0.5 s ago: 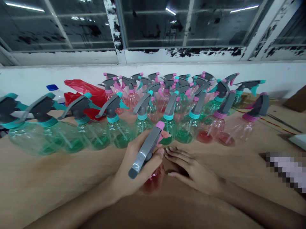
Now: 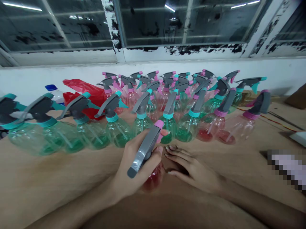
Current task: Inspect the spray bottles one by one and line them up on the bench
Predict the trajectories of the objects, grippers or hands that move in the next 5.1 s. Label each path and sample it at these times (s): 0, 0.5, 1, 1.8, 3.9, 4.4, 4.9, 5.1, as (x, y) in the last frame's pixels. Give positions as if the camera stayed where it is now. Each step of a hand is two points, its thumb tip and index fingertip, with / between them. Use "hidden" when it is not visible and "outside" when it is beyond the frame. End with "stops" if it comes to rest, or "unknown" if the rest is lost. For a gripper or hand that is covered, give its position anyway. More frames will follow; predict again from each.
left hand: (160, 148)/(164, 141) (159, 149)/(163, 150) (160, 149)/(168, 138) (161, 150)/(168, 136) (157, 151)/(166, 148) (158, 148)/(169, 137) stops

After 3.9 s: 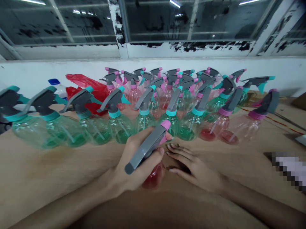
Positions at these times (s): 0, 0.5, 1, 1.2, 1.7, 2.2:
left hand: (160, 147)/(169, 145) (161, 145)/(172, 134) (160, 145)/(169, 135) (160, 145)/(169, 135) (160, 147)/(167, 137) (160, 147)/(167, 138)

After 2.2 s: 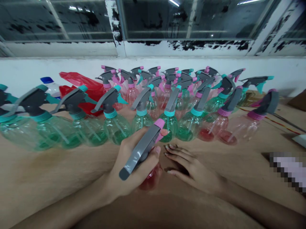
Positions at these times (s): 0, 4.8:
left hand: (158, 150)/(165, 139) (156, 151)/(161, 146)

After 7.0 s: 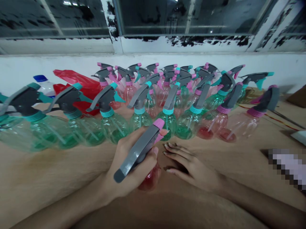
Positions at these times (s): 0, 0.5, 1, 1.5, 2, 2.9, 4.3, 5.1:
pink spray bottle with grey trigger head: hidden hidden hidden (194, 169) outside (277, 115) hidden hidden
green spray bottle with grey trigger head: (7, 128) (7, 128) (7, 128) (7, 128) (7, 128) (7, 128) (7, 128) outside
right hand: (170, 172)/(164, 154) (170, 173)/(163, 154) (170, 173)/(163, 152) (190, 209)/(187, 159) (296, 183)/(283, 151) (265, 124)/(266, 110) (35, 191)/(28, 193) (42, 228)/(51, 166)

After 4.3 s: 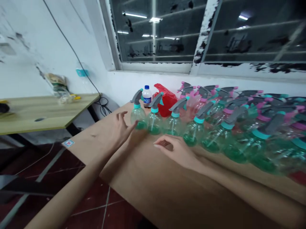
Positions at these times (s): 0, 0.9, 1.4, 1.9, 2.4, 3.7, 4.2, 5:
green spray bottle with grey trigger head: (138, 114) (149, 148) (237, 174) (261, 176) (264, 168) stops
left hand: (137, 122)/(129, 114) (162, 159)/(147, 144) (263, 185)/(238, 150) outside/(300, 154) (284, 159)/(282, 150) (286, 163)/(279, 151) stops
right hand: (159, 147)/(155, 146) (158, 170)/(160, 137) (228, 200)/(228, 156) (240, 207)/(239, 154) (253, 214)/(244, 161) (259, 206)/(246, 172) (259, 204)/(247, 173) (260, 203)/(247, 173)

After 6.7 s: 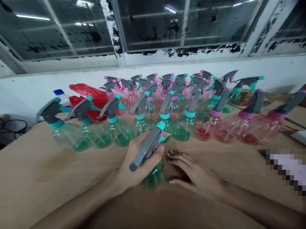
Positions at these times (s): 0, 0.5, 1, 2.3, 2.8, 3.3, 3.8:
left hand: (163, 147)/(167, 136) (163, 147)/(168, 136) (168, 151)/(166, 147) (166, 148)/(169, 136) stops

